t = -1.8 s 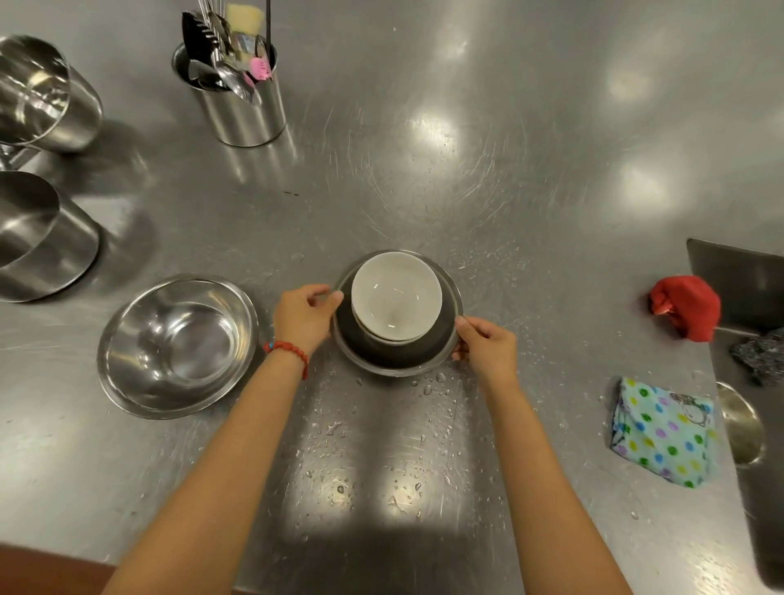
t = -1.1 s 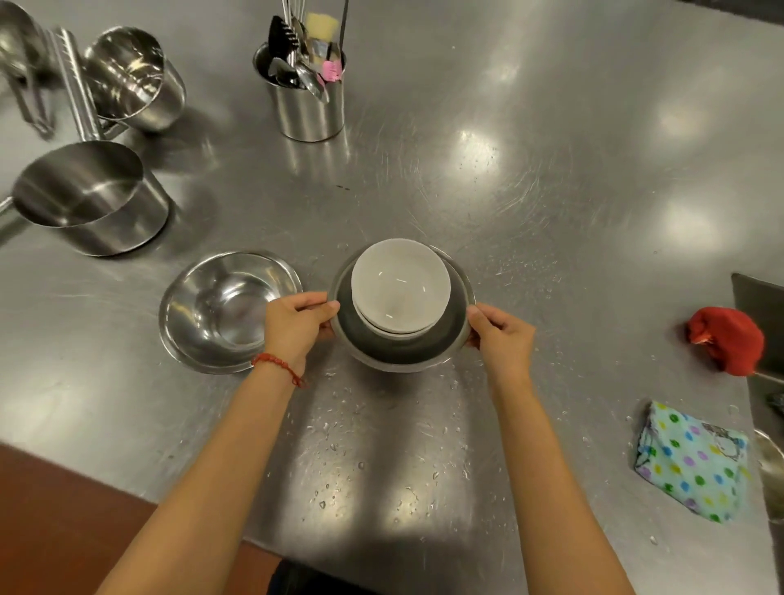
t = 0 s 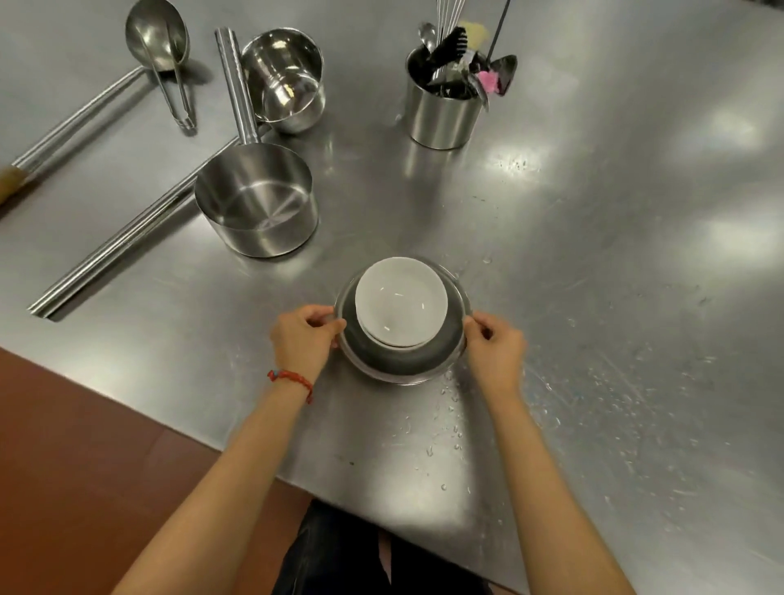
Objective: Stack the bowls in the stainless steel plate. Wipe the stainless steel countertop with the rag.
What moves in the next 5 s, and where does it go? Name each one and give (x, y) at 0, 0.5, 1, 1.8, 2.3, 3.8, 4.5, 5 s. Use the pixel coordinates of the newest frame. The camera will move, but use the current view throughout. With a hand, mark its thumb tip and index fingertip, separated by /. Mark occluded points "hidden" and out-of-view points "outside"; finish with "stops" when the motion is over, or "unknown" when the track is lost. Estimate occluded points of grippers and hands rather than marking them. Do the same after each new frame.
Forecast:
steel plate with stacked white bowls: (402, 319) (402, 314) (401, 233) (399, 223) stops
polka-dot rag: outside outside outside outside outside (663, 426) (654, 376) (688, 352)
left hand: (341, 320)/(334, 308) (343, 314)/(340, 304) (346, 232)/(341, 227) (425, 274)/(422, 258) (686, 426)/(656, 403) (671, 435)/(629, 407) (583, 422)/(574, 387) (587, 418)/(577, 379)
right hand: (468, 319)/(461, 334) (466, 318)/(456, 329) (462, 245)/(449, 243) (507, 302)/(513, 290) (748, 459)/(760, 444) (724, 427)/(738, 428) (658, 366)/(661, 344) (696, 346)/(698, 326)

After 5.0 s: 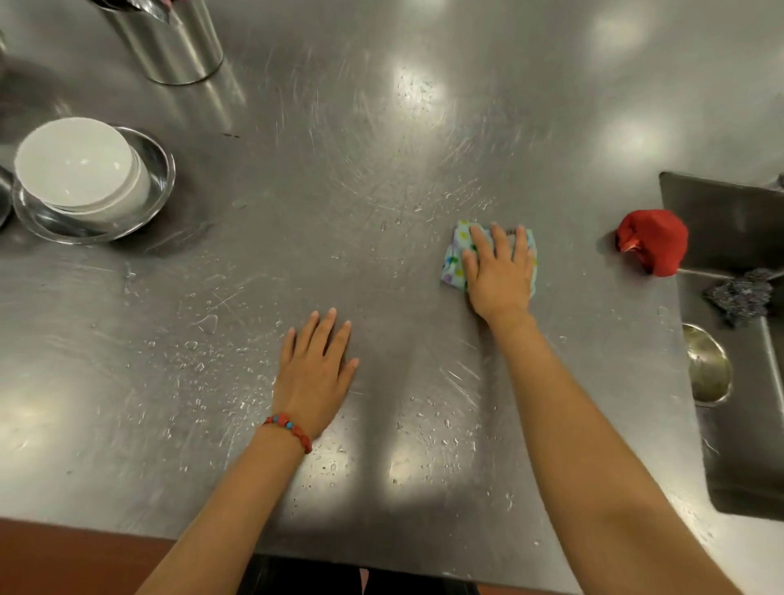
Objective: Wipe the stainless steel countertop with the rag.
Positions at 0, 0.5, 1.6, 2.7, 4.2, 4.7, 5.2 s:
polka-dot rag: (489, 259) (484, 229) (419, 192) (346, 249) (265, 211) (258, 180) (240, 218)
left hand: (353, 354)/(344, 316) (382, 327)/(363, 310) (359, 328)/(342, 306) (295, 342)/(277, 321) (129, 382)/(129, 360) (92, 361)/(102, 354) (101, 369)/(102, 355)
right hand: (468, 252)/(476, 230) (464, 219)/(471, 198) (392, 187)/(397, 163) (312, 252)/(311, 223) (208, 210)/(218, 183) (202, 183)/(207, 160) (181, 227)/(185, 203)

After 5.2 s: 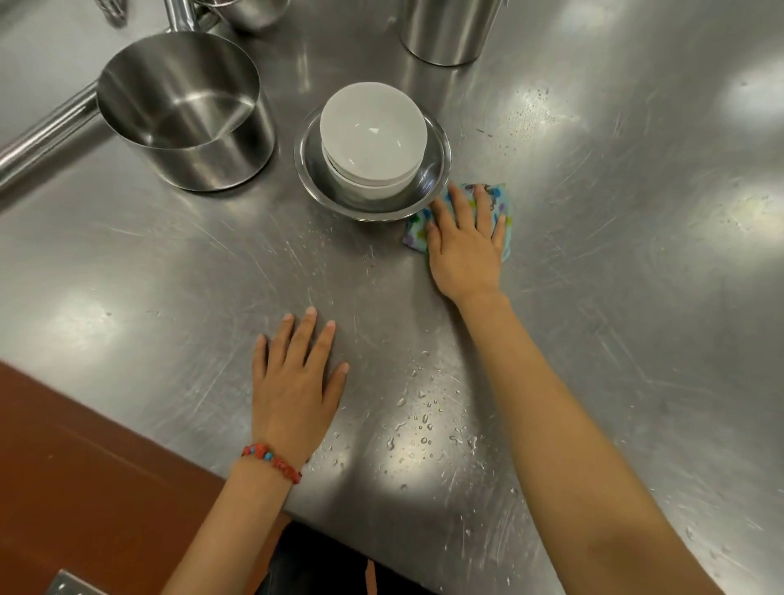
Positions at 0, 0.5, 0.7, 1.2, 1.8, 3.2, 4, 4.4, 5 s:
polka-dot rag: (459, 220) (385, 264) (363, 312) (329, 298) (369, 399) (504, 552) (632, 461) (631, 440) (624, 313)
left hand: (350, 357)/(327, 333) (291, 385)/(276, 347) (283, 391)/(271, 352) (282, 392)/(269, 353) (282, 423)/(272, 385) (392, 502)/(398, 454) (468, 505)/(478, 458) (516, 482)/(513, 436) (538, 389)/(524, 349)
right hand: (431, 221)/(434, 194) (358, 275)/(357, 240) (336, 327)/(332, 290) (301, 313)/(299, 275) (341, 420)/(340, 378) (463, 549)/(484, 503) (596, 453)/(617, 418) (593, 436)/(607, 398) (595, 316)/(601, 283)

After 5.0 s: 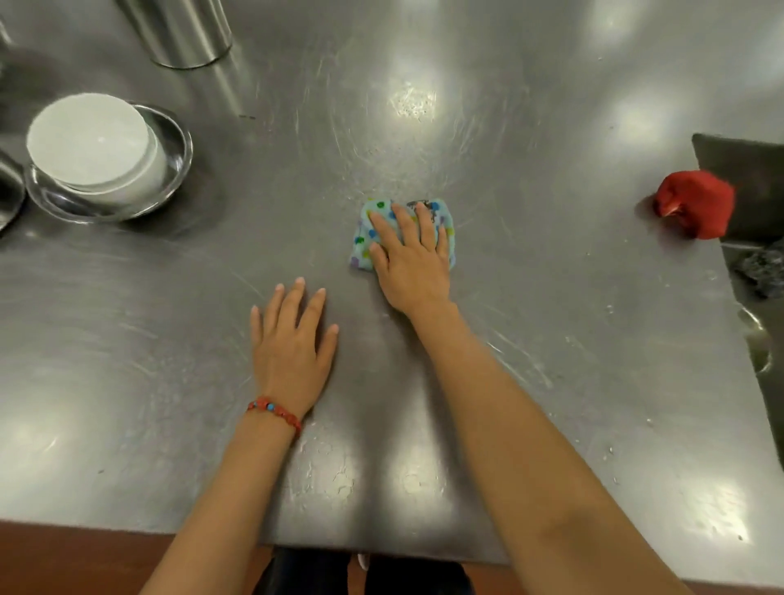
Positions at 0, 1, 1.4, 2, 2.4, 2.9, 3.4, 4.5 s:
polka-dot rag: (403, 234) (478, 268) (497, 388) (616, 471) (643, 501) (732, 432) (683, 303) (719, 331)
left hand: (332, 326)/(318, 296) (389, 329)/(387, 298) (398, 337)/(399, 307) (452, 390)/(458, 364) (504, 402)/(521, 372) (567, 383)/(557, 355) (545, 342)/(527, 313) (562, 338)/(559, 303)
right hand: (376, 246)/(378, 216) (448, 288)/(462, 258) (460, 395)/(476, 361) (567, 453)/(587, 425) (582, 490)/(594, 450) (631, 426)/(635, 388) (600, 312)/(597, 282) (671, 332)/(684, 306)

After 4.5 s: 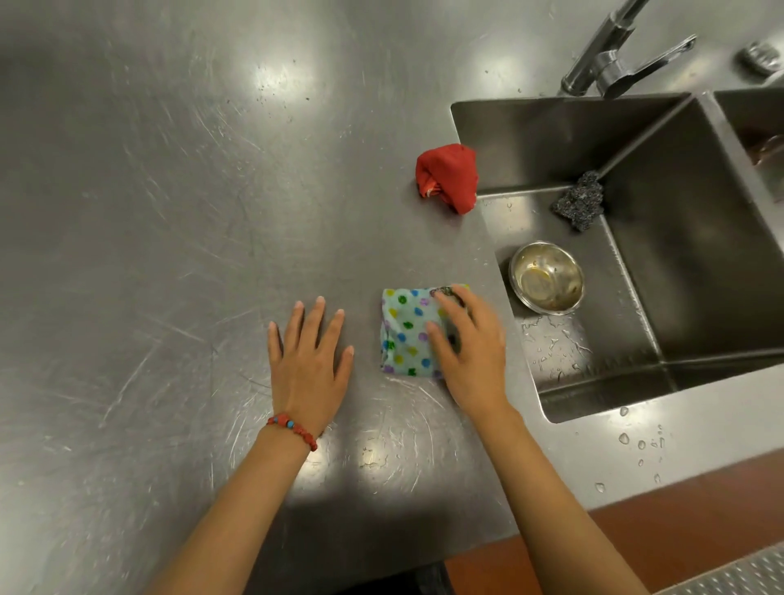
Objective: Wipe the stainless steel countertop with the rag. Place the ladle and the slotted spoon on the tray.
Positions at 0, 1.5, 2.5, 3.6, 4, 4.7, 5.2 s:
polka-dot rag: (424, 330) (413, 311) hidden hidden hidden hidden hidden
left hand: (344, 349)/(335, 314) (128, 466)/(119, 420) outside outside outside outside outside
right hand: (427, 323)/(439, 292) (224, 431)/(236, 388) outside outside outside outside outside

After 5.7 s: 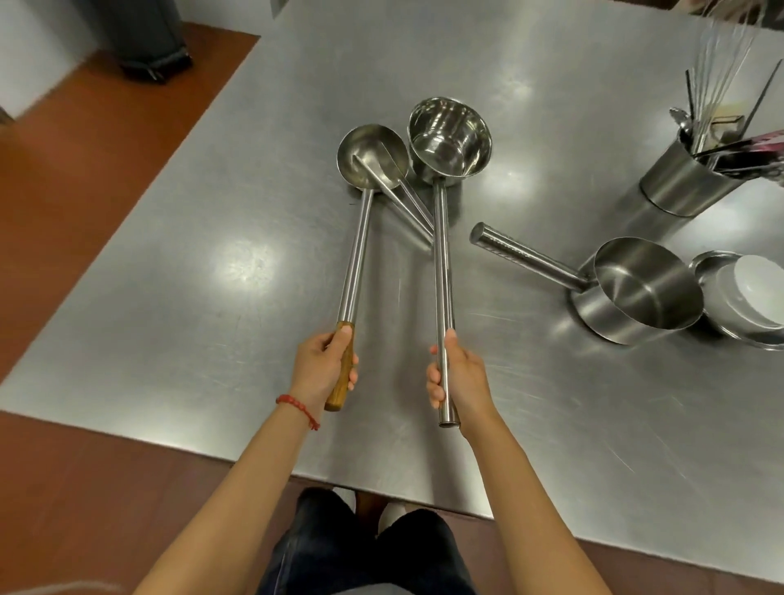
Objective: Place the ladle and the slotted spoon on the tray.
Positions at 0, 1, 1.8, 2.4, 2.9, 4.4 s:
ladle with wooden grip: (356, 264) (165, 304) (98, 264) (35, 236) outside outside
long-handled steel dipper: (442, 260) (292, 260) (260, 245) (255, 247) (124, 260) outside
steel tongs: (398, 198) (213, 196) (176, 176) (194, 282) (194, 282) hidden
left hand: (349, 324)/(356, 342) (172, 398)/(182, 419) (70, 378)/(65, 401) (12, 369)/(24, 403) outside outside
right hand: (445, 328)/(427, 352) (304, 343)/(295, 372) (252, 333)/(239, 361) (247, 338)/(238, 366) (109, 350)/(111, 382) outside

